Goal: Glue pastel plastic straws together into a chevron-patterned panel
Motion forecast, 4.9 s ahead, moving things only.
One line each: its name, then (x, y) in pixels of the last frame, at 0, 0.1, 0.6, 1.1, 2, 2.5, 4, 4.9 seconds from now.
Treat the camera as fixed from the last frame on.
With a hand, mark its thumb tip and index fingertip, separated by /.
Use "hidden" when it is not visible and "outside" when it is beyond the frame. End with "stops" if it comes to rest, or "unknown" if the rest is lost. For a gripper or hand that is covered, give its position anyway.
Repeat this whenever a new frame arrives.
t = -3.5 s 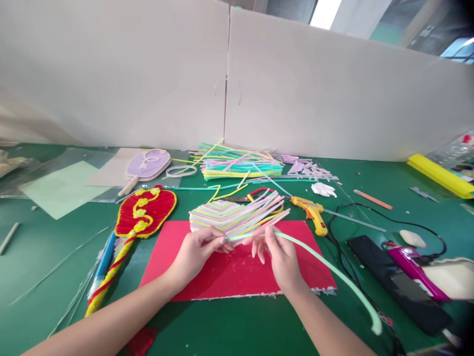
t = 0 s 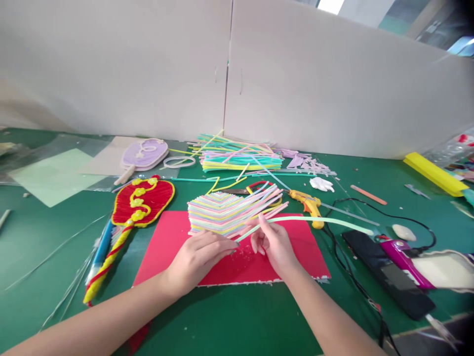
mint green straw: (300, 219) (298, 221) (268, 266) (245, 251) (234, 249) (232, 253) (231, 250) (231, 247)
left hand: (228, 251)/(238, 247) (227, 248)/(235, 247) (218, 249)/(218, 255) (197, 257)/(204, 234) (207, 281)/(210, 283) (207, 280)/(214, 279) (221, 294)/(213, 248) (222, 294)/(213, 249)
right hand: (260, 215)/(246, 228) (258, 217)/(248, 240) (239, 263)/(238, 253) (241, 253)/(236, 252) (235, 253)/(230, 248) (232, 255)/(228, 253) (230, 252)/(227, 244) (232, 248)/(231, 250)

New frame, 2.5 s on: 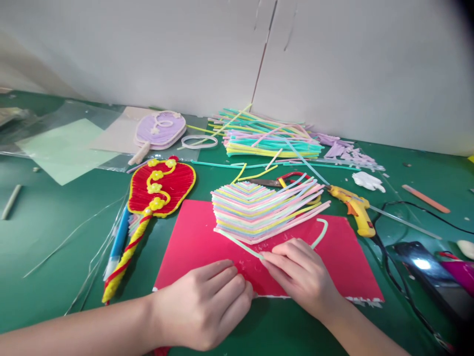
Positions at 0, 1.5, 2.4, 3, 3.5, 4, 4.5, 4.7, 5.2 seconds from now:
mint green straw: (268, 259) (268, 256) (265, 250) (265, 250) (265, 250) (257, 246) stops
left hand: (248, 300)/(253, 294) (258, 308)/(245, 250) (258, 309)/(243, 250) (257, 309)/(243, 251) (256, 303)/(241, 248) stops
right hand: (269, 261)/(263, 258) (265, 257)/(262, 247) (266, 252)/(266, 254) (268, 251)/(266, 256) (265, 252)/(262, 249) (260, 248)/(255, 249) (260, 250)/(254, 247) stops

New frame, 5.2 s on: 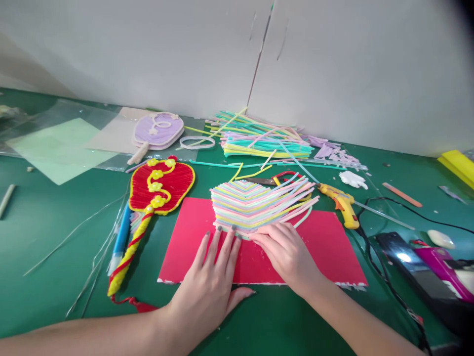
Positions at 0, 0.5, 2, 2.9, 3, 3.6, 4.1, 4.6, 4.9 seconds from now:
mint green straw: (253, 237) (251, 237) (279, 235) (274, 241) (273, 241) (272, 249) stops
yellow hot glue gun: (342, 202) (342, 202) (344, 199) (341, 213) (325, 217) (314, 232) (320, 209) (277, 209) (279, 207)
pastel chevron straw panel: (256, 206) (256, 206) (256, 206) (256, 206) (256, 206) (255, 208) (258, 206) (255, 197) (257, 194)
left hand: (255, 288)/(240, 242) (255, 286)/(241, 241) (253, 284)/(241, 240) (253, 283)/(241, 240) (253, 286)/(241, 242) (208, 217)/(228, 213) (223, 217)/(237, 214) (224, 216)/(233, 214) (226, 220)/(249, 209)
right hand: (259, 241)/(250, 239) (259, 237)/(249, 239) (342, 201)/(348, 204) (328, 225)/(335, 222) (305, 233)/(320, 226) (294, 248)/(312, 239) (301, 225)/(312, 218) (276, 223)/(279, 217) (276, 220)/(278, 217)

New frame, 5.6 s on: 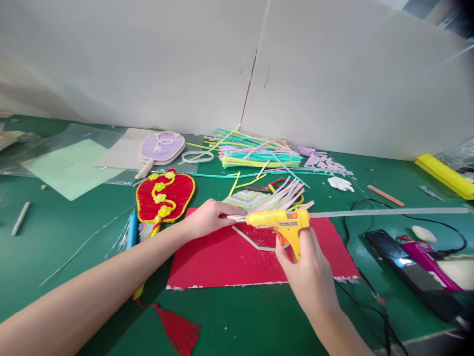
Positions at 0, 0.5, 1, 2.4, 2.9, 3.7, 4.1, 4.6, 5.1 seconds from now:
yellow hot glue gun: (287, 222) (281, 222) (280, 222) (296, 224) (306, 229) (317, 233) (320, 235) (322, 235) (324, 233)
right hand: (282, 239)/(289, 228) (279, 240)/(283, 227) (280, 240)/(282, 228) (295, 246)/(298, 229) (303, 248)/(309, 232) (314, 255)/(318, 238) (314, 256)/(319, 241) (316, 254)/(319, 243) (320, 253)/(324, 238)

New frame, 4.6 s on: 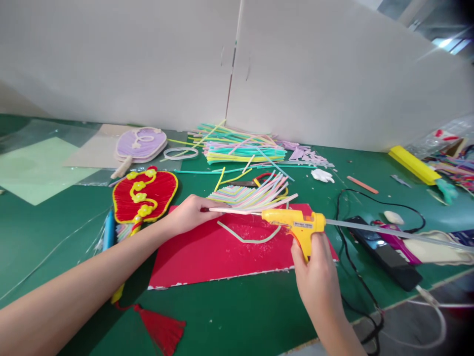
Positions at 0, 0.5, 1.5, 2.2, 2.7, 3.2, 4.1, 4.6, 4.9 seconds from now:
mint green straw: (256, 242) (256, 242) (256, 242) (256, 242) (256, 242) (256, 242) (258, 239) (258, 261) (259, 245)
yellow hot glue gun: (301, 223) (303, 222) (306, 222) (310, 225) (306, 221) (309, 221) (331, 218) stops
pastel chevron straw panel: (245, 198) (245, 198) (246, 198) (246, 198) (245, 198) (246, 198) (248, 207) stops
left hand: (224, 213)/(232, 210) (225, 213)/(231, 209) (224, 212)/(231, 208) (224, 212)/(230, 208) (224, 213)/(230, 209) (224, 213)/(232, 208) (214, 220)/(233, 215) (216, 219)/(223, 220) (221, 220)/(223, 223)
right hand: (296, 242)/(300, 232) (300, 241)/(304, 227) (302, 241)/(307, 232) (292, 237)/(311, 234) (302, 238)/(306, 230) (306, 238)/(308, 229) (261, 239)/(260, 238) (265, 254)/(264, 260) (265, 239)/(263, 244)

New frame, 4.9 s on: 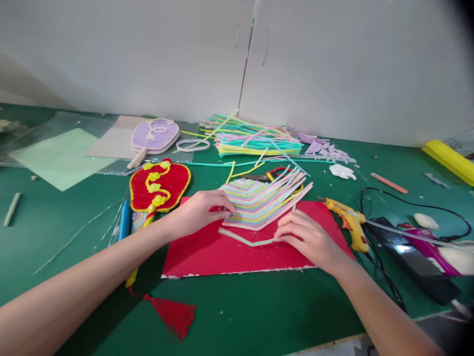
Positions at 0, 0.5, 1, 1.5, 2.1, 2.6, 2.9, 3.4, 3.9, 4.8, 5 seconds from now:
mint green straw: (271, 241) (271, 234) (272, 231) (272, 230) (272, 230) (274, 228) (274, 226) (276, 227) (278, 229) (277, 224) (277, 225)
left hand: (233, 213)/(235, 216) (235, 220)/(238, 224) (232, 227)/(237, 226) (223, 226)/(237, 228) (243, 232)/(253, 229) (249, 226)/(254, 230) stops
right hand: (278, 235)/(276, 240) (279, 230)/(276, 235) (280, 228)/(276, 233) (280, 227)/(278, 233) (280, 225)/(276, 232) (281, 223)/(277, 228) (282, 222)/(276, 228) (287, 224)/(282, 223) (303, 219)/(299, 224) (293, 218)/(287, 218) (284, 221)/(281, 226)

